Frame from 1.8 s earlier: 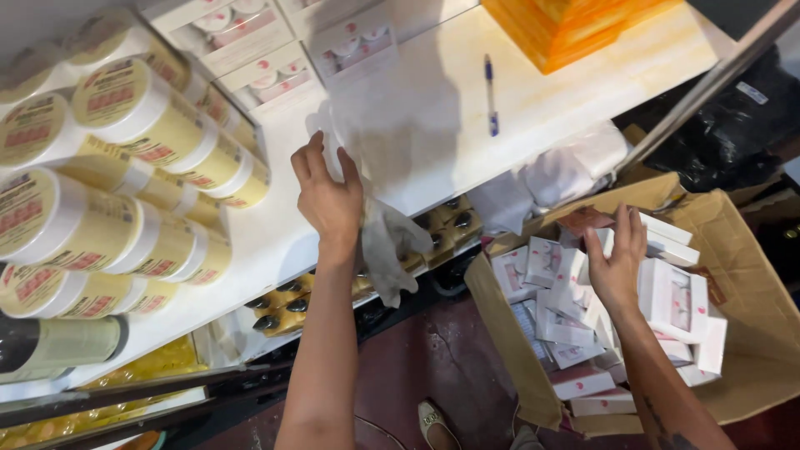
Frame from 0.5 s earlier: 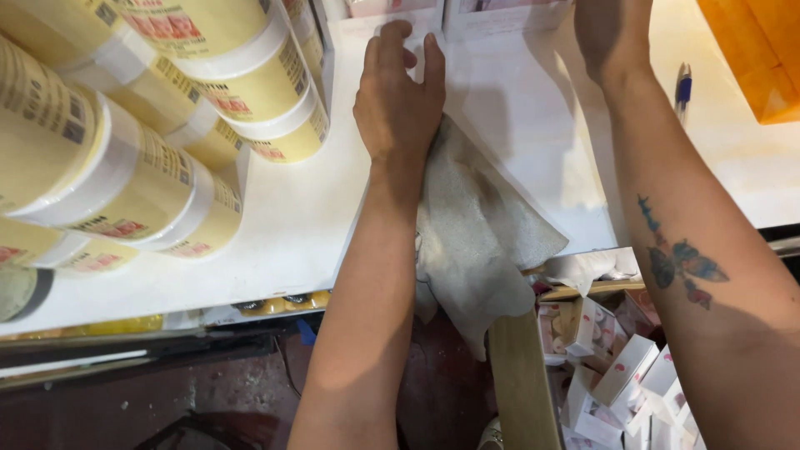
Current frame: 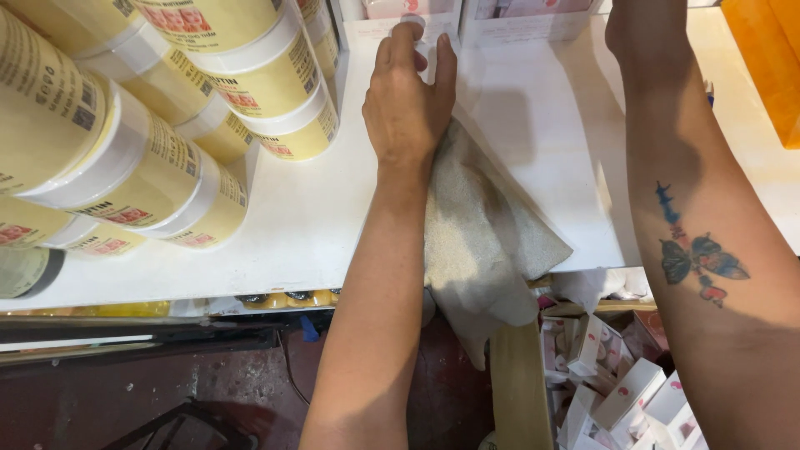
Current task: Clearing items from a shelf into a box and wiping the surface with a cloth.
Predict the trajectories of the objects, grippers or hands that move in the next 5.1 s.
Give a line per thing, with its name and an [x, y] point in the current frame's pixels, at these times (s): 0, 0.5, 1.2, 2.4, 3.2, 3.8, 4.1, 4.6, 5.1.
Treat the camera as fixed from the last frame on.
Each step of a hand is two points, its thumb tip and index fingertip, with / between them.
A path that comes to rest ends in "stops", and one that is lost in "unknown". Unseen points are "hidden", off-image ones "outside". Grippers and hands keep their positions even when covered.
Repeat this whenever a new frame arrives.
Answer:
grey cleaning cloth: [485, 238] [485, 238] [485, 238] [458, 363] outside outside outside outside [569, 363]
white and pink window box: hidden outside [556, 7] [592, 355] outside outside outside outside outside
white and pink window box: [528, 18] [528, 18] [528, 18] [594, 281] outside outside outside outside outside
left hand: [442, 41]/[420, 31] [448, 36]/[427, 31] [464, 59]/[444, 25] [478, 248]/[488, 206] outside outside/[621, 441] outside/[624, 439] [627, 449]/[631, 417] [576, 278]/[585, 242]

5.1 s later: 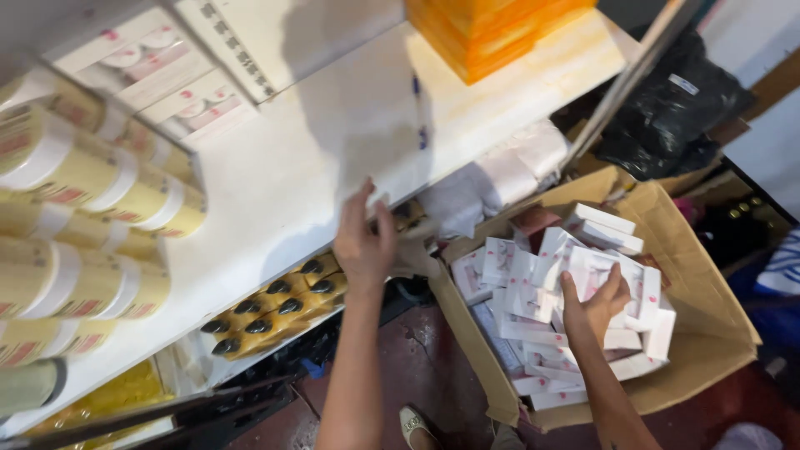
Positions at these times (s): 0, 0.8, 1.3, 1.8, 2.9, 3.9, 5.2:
grey cleaning cloth: [410, 254] [302, 243] [302, 243] [302, 243] [302, 243] [333, 294] [491, 342]
white and pink window box: [135, 55] [135, 55] hidden hidden [211, 115] [376, 265] [576, 296]
white and pink window box: [200, 110] [200, 110] [200, 110] [200, 110] [200, 110] [381, 214] [566, 270]
left hand: [378, 202]/[368, 179] [224, 164]/[179, 141] [232, 156]/[187, 138] [230, 155]/[165, 148] [240, 156]/[180, 145] [305, 251]/[305, 225] [539, 317]/[519, 287]
right hand: [564, 277]/[621, 270] [245, 111]/[248, 61] [232, 42]/[242, 47] unknown

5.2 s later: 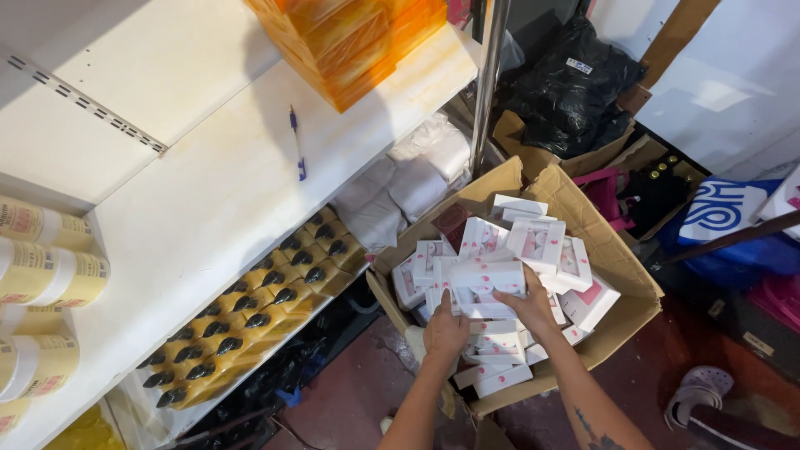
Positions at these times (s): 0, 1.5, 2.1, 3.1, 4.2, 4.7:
grey cleaning cloth: [422, 350] [375, 339] [155, 300] [184, 276] [210, 252] [192, 282]
white and pink window box: [488, 291] [512, 321] stops
left hand: [465, 316]/[444, 289] [301, 284]/[288, 270] [95, 319]/[82, 308] [112, 294]/[88, 298] [177, 232]/[170, 232] unknown
right hand: [496, 294]/[515, 260] [415, 333]/[419, 317] [166, 326]/[158, 295] [243, 206]/[231, 175] [205, 260]/[192, 216] [202, 292]/[178, 242]

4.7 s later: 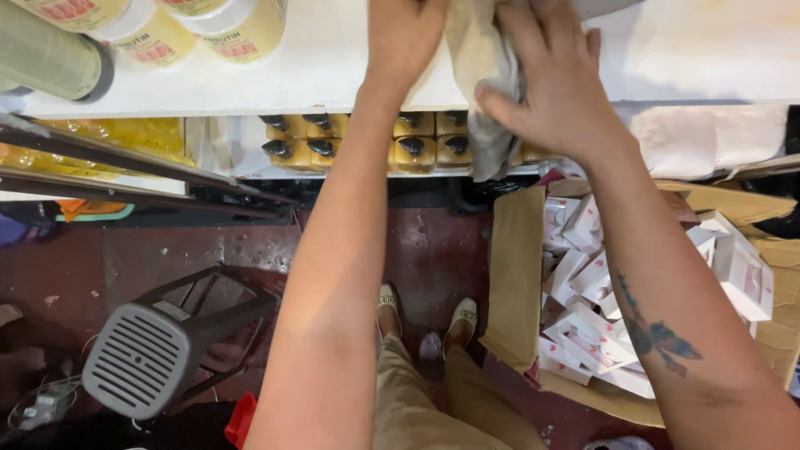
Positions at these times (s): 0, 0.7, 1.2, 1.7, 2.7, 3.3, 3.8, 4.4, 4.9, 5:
grey cleaning cloth: [485, 75] [494, 82] [560, 69] [516, 31] outside outside [482, 3] [573, 25] outside outside
right hand: [475, 96]/[505, 6] [475, 38]/outside outside unknown

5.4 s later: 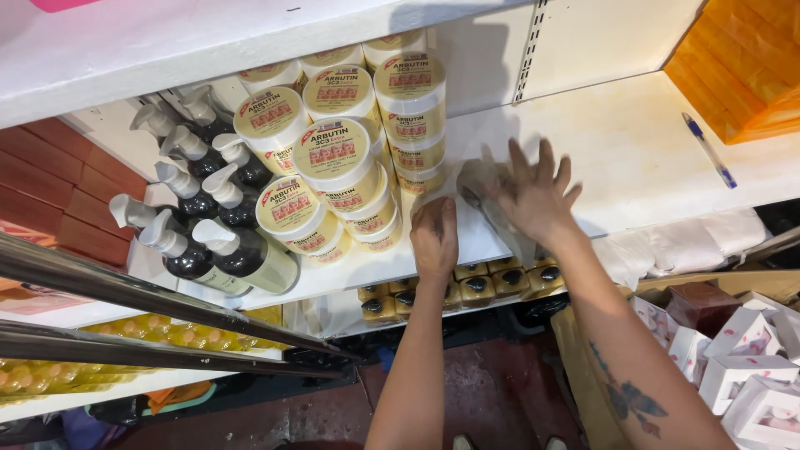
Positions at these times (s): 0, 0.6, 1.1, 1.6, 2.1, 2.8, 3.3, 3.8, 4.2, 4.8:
grey cleaning cloth: [498, 200] [553, 195] [515, 203] [557, 208] [574, 175] [589, 173] [468, 217] [598, 197] [424, 261] [583, 221]
left hand: [449, 202]/[448, 201] [451, 205]/[438, 196] [459, 208]/[439, 194] [450, 203]/[434, 193] [456, 206]/[441, 197] [455, 207]/[436, 195] [465, 212]/[439, 194] [446, 268]/[427, 245] [415, 291]/[388, 272] [376, 286]/[351, 272]
right hand: [484, 189]/[512, 145] [547, 218]/[547, 189] [518, 237]/[512, 210] [565, 233]/[556, 206] [605, 175]/[607, 158] [581, 198]/[593, 169] [463, 257]/[469, 216] [584, 222]/[590, 197] [422, 292]/[420, 262] [580, 241]/[574, 218]

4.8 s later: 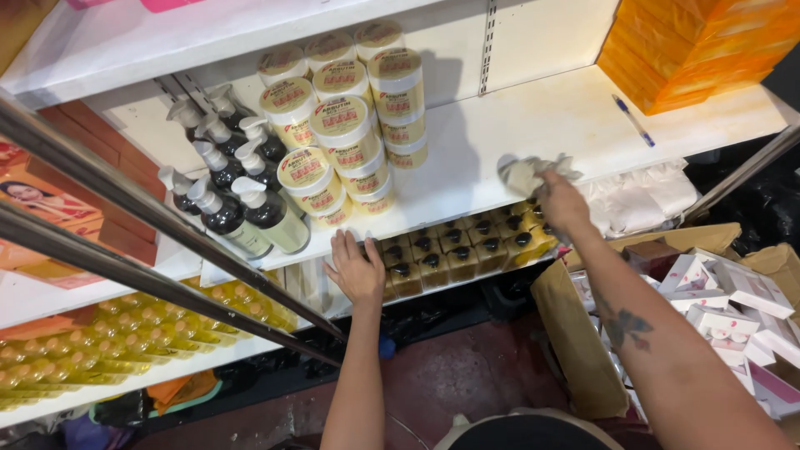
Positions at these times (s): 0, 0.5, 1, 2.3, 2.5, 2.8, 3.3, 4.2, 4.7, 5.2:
grey cleaning cloth: [535, 175] [419, 207] [582, 163] [546, 190] [485, 200] [455, 160] [472, 184] [437, 205] [411, 218] [500, 174]
left hand: [369, 240]/[347, 232] [368, 244]/[349, 235] [366, 248]/[348, 231] [369, 250]/[347, 238] [369, 251]/[350, 234] [368, 250]/[360, 238] [357, 252]/[354, 237] [355, 240]/[349, 229] [370, 246]/[351, 228] [432, 210]/[400, 187]
right hand: [533, 191]/[528, 174] [404, 233]/[408, 204] [567, 177]/[574, 158] [537, 198]/[540, 187] [497, 182]/[498, 187] [454, 173]/[470, 165] [462, 208]/[475, 179] [439, 233]/[448, 203] [414, 245]/[415, 215] [488, 195]/[499, 175]

